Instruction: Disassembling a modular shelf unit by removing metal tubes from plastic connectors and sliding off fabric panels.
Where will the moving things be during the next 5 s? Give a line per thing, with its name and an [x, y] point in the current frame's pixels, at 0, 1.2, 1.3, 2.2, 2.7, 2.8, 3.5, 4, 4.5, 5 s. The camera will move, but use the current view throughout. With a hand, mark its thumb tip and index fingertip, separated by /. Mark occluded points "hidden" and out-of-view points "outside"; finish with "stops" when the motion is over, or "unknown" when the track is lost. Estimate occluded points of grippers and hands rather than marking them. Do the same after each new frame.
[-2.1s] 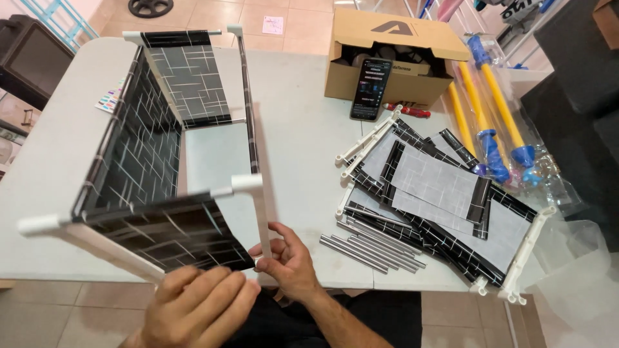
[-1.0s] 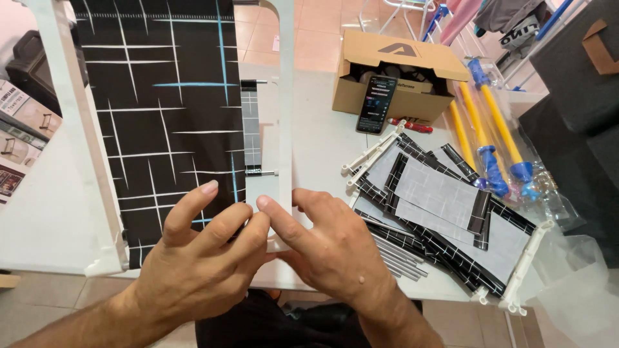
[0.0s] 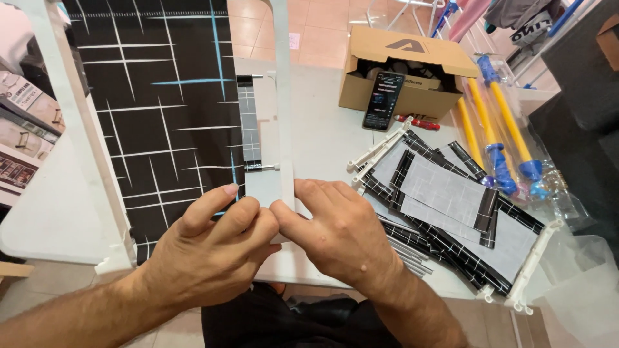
long fabric shelf with white end connectors: [87, 150] [83, 160] [82, 161] [77, 171] [65, 183] [65, 182] [44, 193] [62, 188] [174, 152] [178, 144]
long fabric shelf with white end connectors: [283, 126] [285, 131] [291, 131] [299, 144] [295, 149] [294, 149] [291, 156] [311, 157] [395, 222] [422, 243]
short black patterned fabric panel: [162, 121] [174, 137] [179, 133] [175, 149] [164, 156] [162, 156] [154, 165] [168, 161] [85, 135] [97, 129]
short black patterned fabric panel: [250, 124] hidden hidden [258, 142] [257, 145] [257, 144] [250, 150] [257, 160] [234, 145] [248, 140]
short metal tube: hidden [169, 13] [181, 11] [176, 26] [167, 31] [167, 33] [152, 36] [184, 33] hidden hidden
short metal tube: [251, 77] [252, 83] [259, 81] [267, 96] [262, 99] [262, 98] [254, 105] [267, 114] [235, 100] [248, 94]
short metal tube: [259, 168] [256, 177] [257, 175] [264, 189] [260, 193] [261, 192] [257, 199] [259, 207] [244, 191] [259, 185]
left hand: [281, 236]/[266, 221] [232, 274]/[240, 263] [238, 276]/[241, 263] [225, 304]/[241, 290] [239, 297]/[252, 287] [235, 307]/[234, 300] [237, 312]/[240, 310] [231, 317]/[228, 303] [178, 279]/[168, 280] [170, 276]/[169, 270]
right hand: [297, 205]/[284, 206] [257, 271]/[264, 253] [242, 293]/[262, 251] [252, 293]/[274, 292] [251, 309]/[269, 309] [253, 309]/[268, 309] [266, 323]/[280, 321] [276, 315]/[257, 300] unknown

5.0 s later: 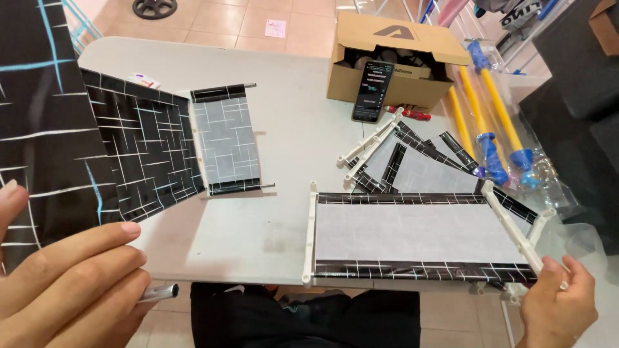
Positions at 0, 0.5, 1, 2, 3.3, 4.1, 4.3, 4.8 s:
long fabric shelf with white end connectors: [147, 147] [147, 141] [151, 140] [124, 160] [164, 170] [188, 179] [195, 176] [195, 177]
long fabric shelf with white end connectors: [416, 235] [422, 234] [459, 213] [451, 200] stops
short black patterned fabric panel: [48, 135] [51, 131] [58, 128] [193, 190] [293, 222] [416, 179] stops
short black patterned fabric panel: [227, 139] [227, 132] [230, 133] [224, 79] [184, 84] [188, 88] stops
short metal tube: hidden hidden hidden [183, 103] [233, 221] [268, 236] [285, 237] [280, 252]
short metal tube: [158, 292] [160, 285] [165, 283] hidden [261, 264] [273, 264] [276, 262] hidden
short metal tube: [224, 89] [224, 82] [227, 82] [226, 59] [170, 38] [184, 47] stops
short metal tube: [242, 189] [243, 181] [245, 182] hidden [211, 123] [212, 125] [213, 123] [216, 121]
left hand: [145, 294]/[144, 287] [143, 287]/[148, 284] [157, 283]/[151, 280] [281, 291]/[287, 284] [180, 271]/[192, 270] [228, 275]/[235, 273] [246, 273]/[249, 273] [238, 279]/[236, 289]
right hand: [553, 262]/[562, 260] [531, 272]/[535, 260] [551, 289]/[558, 282] [328, 271]/[309, 221] [324, 236]/[317, 225] [418, 192]/[433, 174] [291, 271]/[293, 233] [230, 271]/[231, 265]

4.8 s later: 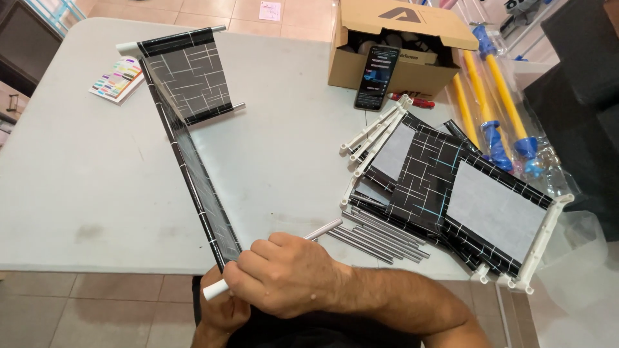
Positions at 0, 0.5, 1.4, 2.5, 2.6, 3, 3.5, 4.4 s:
long fabric shelf with white end connectors: [195, 174] [202, 177] [202, 172] [196, 164] [200, 168] [208, 161] [206, 160] [230, 170]
short black patterned fabric panel: [190, 77] [200, 78] [204, 73] [206, 74] [210, 78] [223, 75] [222, 74] [226, 86]
short metal tube: [288, 253] [292, 250] [378, 225] hidden hidden hidden hidden hidden
short metal tube: hidden hidden [283, 256] [287, 262] [290, 265] [303, 262] [376, 213] [372, 223]
short metal tube: [182, 36] [198, 35] [201, 33] [201, 26] [206, 31] [222, 28] [221, 29] [226, 48]
short metal tube: [216, 114] [222, 114] [226, 110] [227, 118] [231, 122] [242, 118] stops
left hand: [244, 278]/[241, 288] [241, 279]/[243, 281] [243, 276]/[247, 272] [240, 278]/[236, 265] [241, 279]/[238, 266] [245, 276]/[242, 263] [248, 277]/[247, 266] [265, 277]/[268, 272]
right hand: [238, 275]/[238, 268] [226, 289]/[256, 270] [356, 231]/[352, 219] [253, 290]/[257, 285] [255, 290]/[258, 284] [259, 284]/[280, 272] [369, 222]/[363, 205] [274, 282]/[271, 237]

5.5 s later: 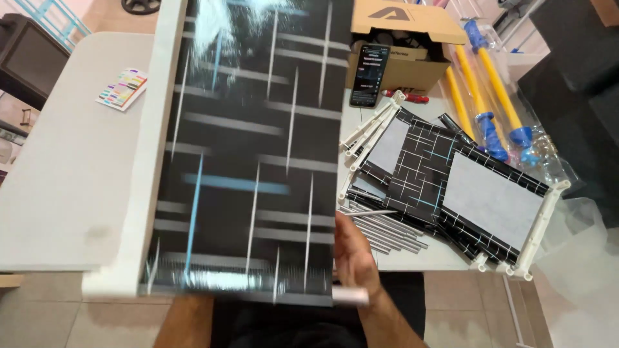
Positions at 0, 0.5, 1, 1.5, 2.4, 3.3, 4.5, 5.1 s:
long fabric shelf with white end connectors: [155, 155] [219, 187] [218, 162] [236, 148] [221, 146] [220, 146] stops
short black patterned fabric panel: [251, 145] [245, 290] [294, 254] [305, 232] [432, 176] [425, 171] stops
short metal tube: [251, 294] [277, 278] [298, 265] [295, 254] [276, 254] hidden hidden [282, 247]
short metal tube: hidden [245, 289] [308, 235] [309, 215] [296, 220] [299, 229] [294, 234] [368, 236]
left hand: [196, 236]/[206, 231] [167, 229]/[173, 211] [197, 292]/[187, 250] [254, 256]/[253, 253] [241, 254]/[237, 260] [235, 266]/[231, 248] [219, 261]/[239, 252] [249, 254]/[242, 250]
right hand: [357, 263]/[324, 217] [295, 270]/[290, 269] [310, 245]/[308, 245] [328, 238]/[323, 238] [445, 175]/[473, 165] [250, 248]/[250, 231] [232, 260]/[245, 244] [354, 239]/[355, 238]

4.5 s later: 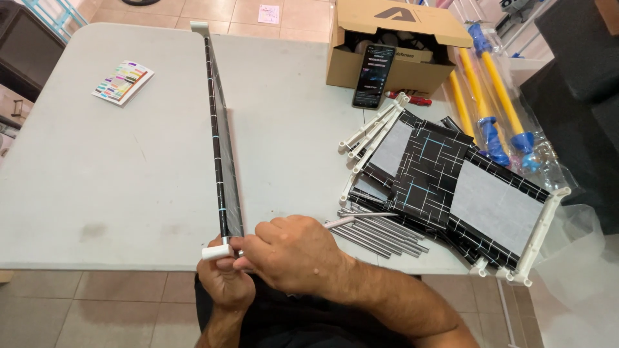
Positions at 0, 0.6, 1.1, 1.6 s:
short metal tube: hidden [285, 246] [285, 243] [293, 261]
short metal tube: [300, 235] [371, 236] [378, 224] hidden
left hand: [223, 262]/[242, 251] [252, 253]/[243, 248] [254, 254]/[250, 249] [267, 267]/[260, 262]
right hand: [237, 261]/[250, 245] [357, 239]/[357, 238] [379, 229]/[382, 218] [291, 281]/[292, 256]

